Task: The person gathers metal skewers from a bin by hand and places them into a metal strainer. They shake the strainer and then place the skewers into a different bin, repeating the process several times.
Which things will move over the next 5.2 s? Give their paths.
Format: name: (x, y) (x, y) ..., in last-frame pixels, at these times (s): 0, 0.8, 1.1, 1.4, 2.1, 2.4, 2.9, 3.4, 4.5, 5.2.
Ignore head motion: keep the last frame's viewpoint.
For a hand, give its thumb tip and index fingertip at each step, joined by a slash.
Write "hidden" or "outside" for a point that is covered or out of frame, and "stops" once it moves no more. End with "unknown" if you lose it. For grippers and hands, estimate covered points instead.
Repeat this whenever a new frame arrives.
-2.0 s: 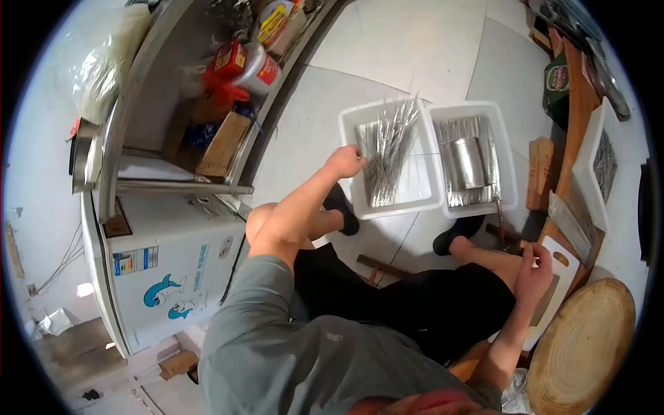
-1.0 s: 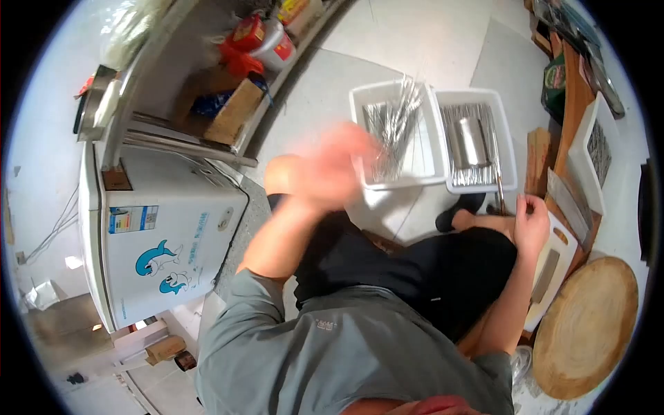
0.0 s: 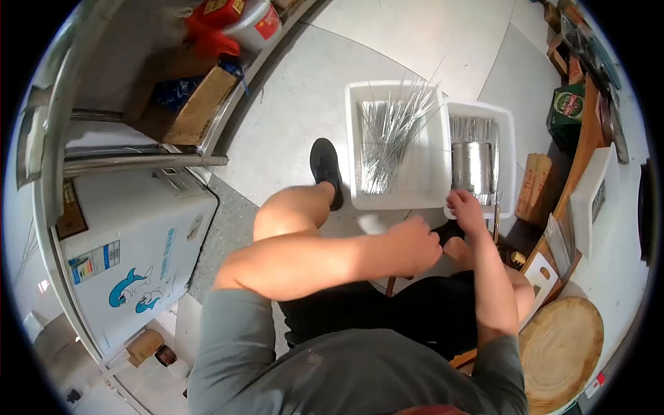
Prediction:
loose bunch of thin metal skewers: (397, 135) (397, 135) (394, 127) (392, 124) (404, 129) (393, 135) (390, 122) (398, 130) (384, 124) (405, 138)
left hand: (422, 262)/(423, 252) (408, 277)/(421, 264) (401, 267)/(414, 254) (397, 253)/(411, 240) (405, 264)/(417, 251) (407, 265)/(417, 251) (406, 265)/(413, 253) (404, 264)/(411, 253) (410, 267)/(415, 258) (409, 269)/(414, 261)
right hand: (452, 194)/(449, 196) (415, 125)/(423, 133) (387, 120)/(406, 120) (383, 120)/(403, 117) (406, 120)/(407, 122) (399, 130)/(411, 130) (376, 129)/(413, 126) (401, 121)/(408, 126) (386, 124)/(401, 125) (410, 130)/(412, 134)

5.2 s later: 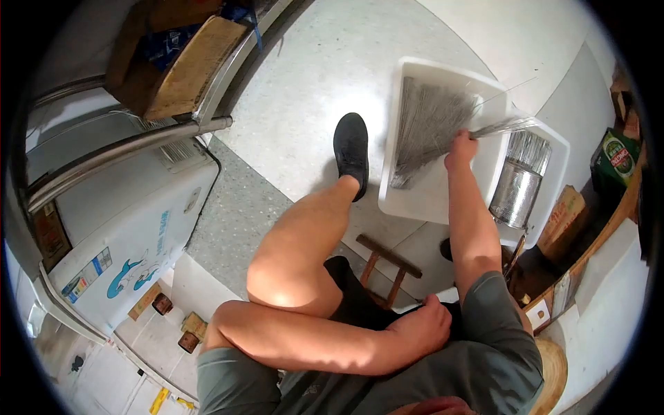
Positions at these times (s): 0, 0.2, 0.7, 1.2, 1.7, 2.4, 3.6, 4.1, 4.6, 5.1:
loose bunch of thin metal skewers: (456, 141) (435, 139) (434, 136) (433, 136) (433, 136) (433, 136) (433, 139) (433, 134) (439, 130) (439, 130)
left hand: (430, 331)/(437, 319) (430, 331)/(438, 318) (430, 331)/(437, 319) (432, 329)/(441, 317) (434, 325)/(440, 313) (432, 332)/(441, 320) (430, 330)/(440, 318) (423, 320)/(432, 307) (440, 302)/(443, 290) (456, 291)/(459, 269)
right hand: (462, 127)/(461, 130) (434, 134)/(441, 137) (415, 159)/(423, 164) (474, 121)/(475, 128) (464, 77)/(467, 80) (448, 137)/(466, 144) (426, 148)/(450, 150) (422, 149)/(449, 133) (470, 218)/(479, 204) (516, 359)/(535, 352)

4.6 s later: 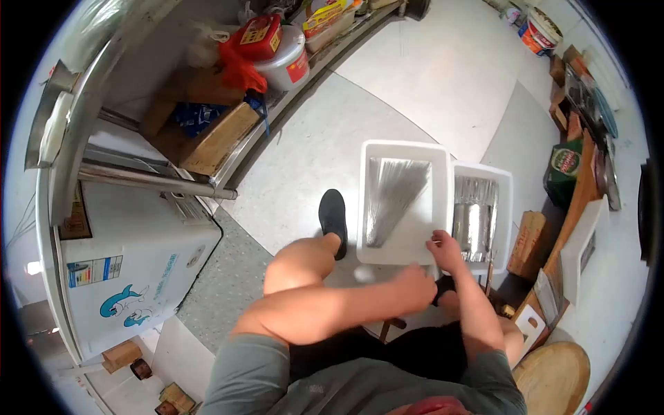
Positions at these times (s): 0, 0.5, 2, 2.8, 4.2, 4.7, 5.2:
left hand: (415, 300)/(416, 291) (421, 276)/(419, 260) (406, 56)/(401, 58) (400, 59)/(394, 57) (416, 255)/(407, 260) (453, 260)/(445, 254) (448, 307)/(450, 303)
right hand: (428, 243)/(434, 233) (509, 335)/(525, 322) (490, 214)/(492, 213) (462, 171)/(464, 170) (515, 298)/(517, 295) (514, 298)/(519, 291) (510, 325)/(519, 312)

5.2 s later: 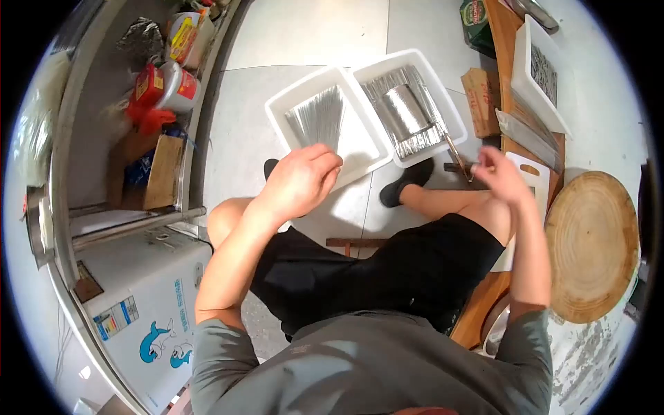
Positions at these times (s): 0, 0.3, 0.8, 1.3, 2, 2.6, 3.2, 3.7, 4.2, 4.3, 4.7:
metal mesh strainer with wooden handle: (406, 111) (406, 111) (402, 114) (391, 73) (320, 140) (314, 115) (322, 114) (318, 120) (331, 122) (334, 123) (342, 126)
bundle of metal skewers: hidden hidden hidden hidden hidden (421, 102) (418, 100) (430, 94) (444, 81) (442, 77) (381, 68)
left hand: (335, 170)/(337, 166) (303, 174)/(309, 166) (319, 174)/(320, 169) (327, 144)/(322, 134) (277, 97)/(273, 102) (296, 85)/(284, 88) (300, 85)/(288, 88) (292, 92)/(282, 92) (308, 96)/(295, 103) (304, 101)/(298, 104) (312, 91)/(303, 107)
right hand: (476, 171)/(482, 154) (467, 144)/(468, 138) (449, 168)/(457, 167) (483, 114)/(491, 112) (417, 37)/(429, 39) (405, 103)/(424, 91) (414, 99)/(421, 96) (424, 92)/(428, 91) (439, 71)/(443, 67) (440, 65)/(444, 62) (372, 63)/(377, 60)

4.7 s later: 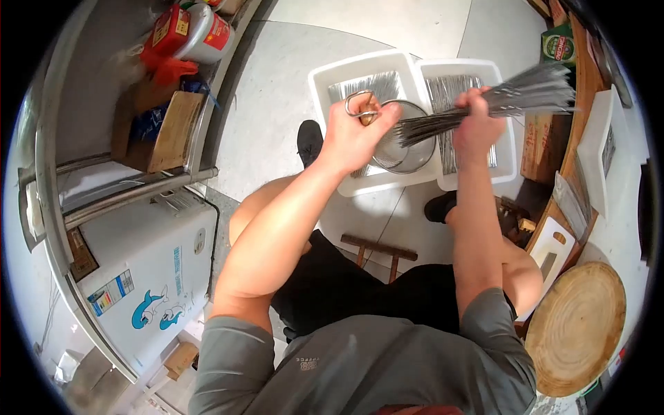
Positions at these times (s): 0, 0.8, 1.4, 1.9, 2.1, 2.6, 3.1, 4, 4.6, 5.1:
metal mesh strainer with wooden handle: (403, 139) (363, 156) (367, 168) (375, 164) (369, 145) (388, 167) (376, 158) (358, 156) stops
bundle of metal skewers: (483, 106) (424, 105) (428, 107) (430, 110) (426, 126) (434, 117) (417, 123) (411, 128) (409, 125) (405, 122)
left hand: (395, 109)/(375, 124) (358, 94)/(343, 118) (375, 111)/(357, 130) (380, 115)/(364, 136) (353, 90)/(340, 116) (381, 132)/(365, 143) (366, 106)/(352, 128) (337, 96)/(330, 124) (345, 96)/(331, 125) (342, 98)/(328, 127)
right hand: (473, 93)/(480, 91) (405, 99)/(410, 100) (404, 101)/(435, 86) (432, 76)/(439, 82) (441, 95)/(446, 99) (426, 90)/(472, 81) (427, 81)/(429, 86) (424, 84)/(425, 94) (425, 82)/(426, 87) (420, 64)/(419, 83)

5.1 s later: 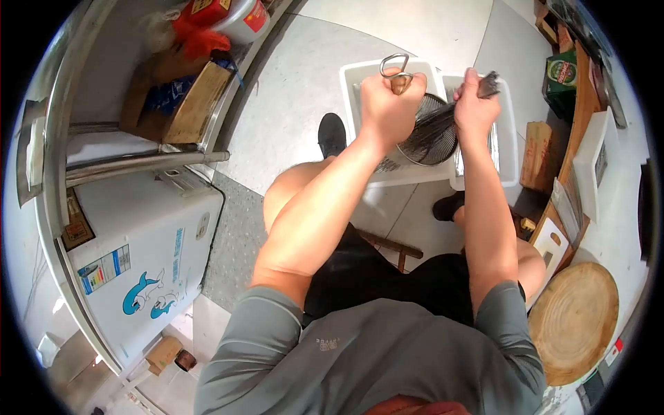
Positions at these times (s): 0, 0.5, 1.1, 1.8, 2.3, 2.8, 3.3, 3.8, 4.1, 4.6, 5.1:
metal mesh strainer with wooden handle: (426, 131) (435, 137) (431, 138) (422, 108) (426, 82) (428, 70) (437, 61) (442, 99) (443, 104) (445, 123) (453, 127)
bundle of metal skewers: (451, 114) (454, 105) (455, 109) (486, 82) (523, 63) (524, 60) (540, 53) (490, 78) (464, 92) (459, 101) (456, 104)
left hand: (422, 82)/(408, 102) (433, 94)/(413, 112) (428, 89)/(409, 108) (410, 63)/(391, 87) (389, 38)/(383, 66) (382, 36)/(382, 55) (356, 25)/(370, 55) (402, 54)/(400, 75) (411, 63)/(406, 78) (424, 84)/(416, 102) (436, 90)/(427, 109)
right hand: (467, 70)/(463, 85) (457, 71)/(458, 74) (465, 74)/(459, 87) (529, 28)/(525, 42) unknown

